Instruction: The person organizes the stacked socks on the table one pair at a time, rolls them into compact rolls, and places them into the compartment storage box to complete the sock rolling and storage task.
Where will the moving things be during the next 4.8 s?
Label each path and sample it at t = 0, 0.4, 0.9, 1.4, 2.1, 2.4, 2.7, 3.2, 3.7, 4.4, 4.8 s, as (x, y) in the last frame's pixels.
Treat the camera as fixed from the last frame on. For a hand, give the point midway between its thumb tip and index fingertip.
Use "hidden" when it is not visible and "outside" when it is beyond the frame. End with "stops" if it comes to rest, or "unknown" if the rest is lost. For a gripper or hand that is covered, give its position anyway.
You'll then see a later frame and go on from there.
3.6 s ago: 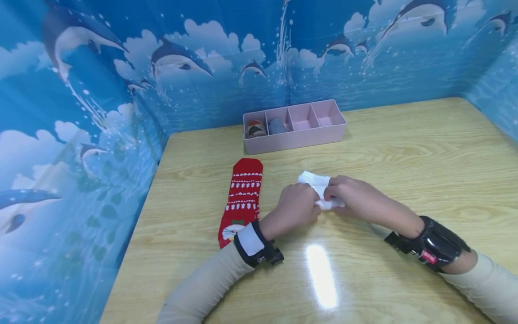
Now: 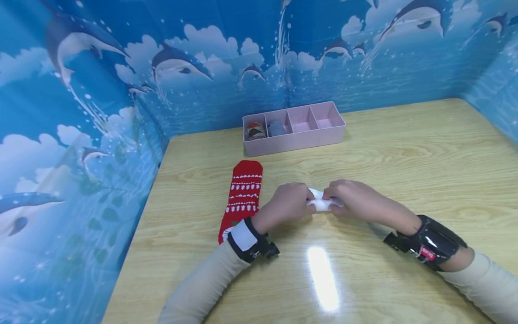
left hand: (313, 209) (316, 205) (314, 201) (316, 207) (314, 206) (315, 197) (318, 197) (319, 201) (320, 206) stops

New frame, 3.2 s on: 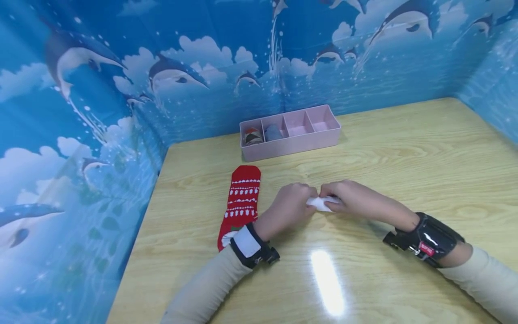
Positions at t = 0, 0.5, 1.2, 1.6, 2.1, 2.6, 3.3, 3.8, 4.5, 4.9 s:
white socks: (321, 203) (320, 207) (319, 208) (318, 207) (318, 206) (316, 207) (299, 212) (291, 120) (286, 129) (287, 132)
left hand: (316, 204) (317, 208) (318, 210) (318, 208) (317, 207) (312, 210) (241, 136) stops
right hand: (322, 205) (321, 211) (322, 212) (322, 208) (323, 208) (317, 208) (311, 204) (301, 129) (296, 127) (293, 133)

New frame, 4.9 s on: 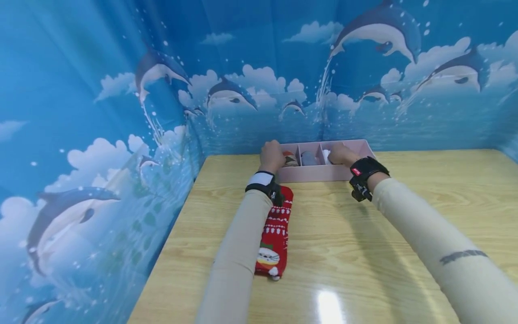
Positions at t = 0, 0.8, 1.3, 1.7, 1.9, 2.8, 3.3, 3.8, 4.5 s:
red patterned Christmas socks: (276, 229) (276, 229) (276, 229) (276, 229) (276, 229) (276, 226) (276, 227) (275, 221) (275, 216)
left hand: (282, 156) (282, 156) (281, 157) (276, 163) (276, 162) (267, 261) (267, 267) (262, 262) (265, 243)
right hand: (330, 159) (332, 158) (334, 157) (332, 160) (328, 165) (284, 264) (280, 271) (279, 258) (272, 248)

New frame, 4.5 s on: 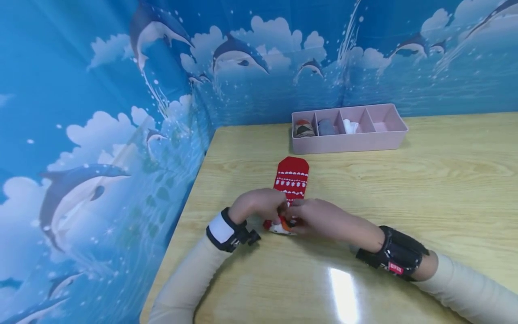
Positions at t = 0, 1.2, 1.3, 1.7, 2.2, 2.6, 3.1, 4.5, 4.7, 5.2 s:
red patterned Christmas socks: (290, 193) (291, 191) (291, 191) (291, 188) (292, 187) (291, 187) (291, 186) (290, 180) stops
left hand: (279, 222) (275, 224) (276, 222) (280, 214) (282, 208) (283, 212) (284, 208) (285, 190) (283, 193) (286, 189)
right hand: (287, 228) (296, 226) (296, 225) (291, 215) (294, 218) (294, 214) (287, 209) (294, 198) (294, 196) (295, 190)

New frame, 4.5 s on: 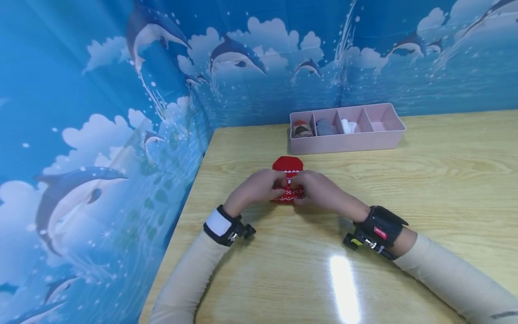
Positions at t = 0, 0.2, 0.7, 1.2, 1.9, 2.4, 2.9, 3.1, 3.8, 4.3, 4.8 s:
red patterned Christmas socks: (288, 181) (288, 180) (288, 178) (287, 177) (290, 175) (290, 174) (286, 174) (285, 173) (291, 172) (293, 171) (294, 175)
left hand: (283, 191) (282, 194) (284, 190) (282, 184) (283, 184) (284, 184) (285, 173) (286, 172) (283, 178) (287, 178) (289, 177)
right hand: (292, 198) (292, 196) (293, 191) (291, 187) (295, 184) (294, 178) (293, 181) (293, 179) (295, 175) (295, 171) (299, 176)

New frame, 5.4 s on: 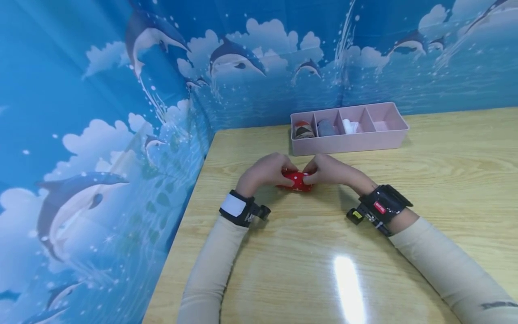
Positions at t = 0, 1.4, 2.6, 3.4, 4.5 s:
red patterned Christmas socks: (297, 181) (302, 168) (385, 101) (377, 120) (377, 124)
left hand: (295, 180) (299, 174) (303, 121) (292, 131) (293, 129)
right hand: (304, 182) (301, 173) (390, 101) (381, 123) (373, 123)

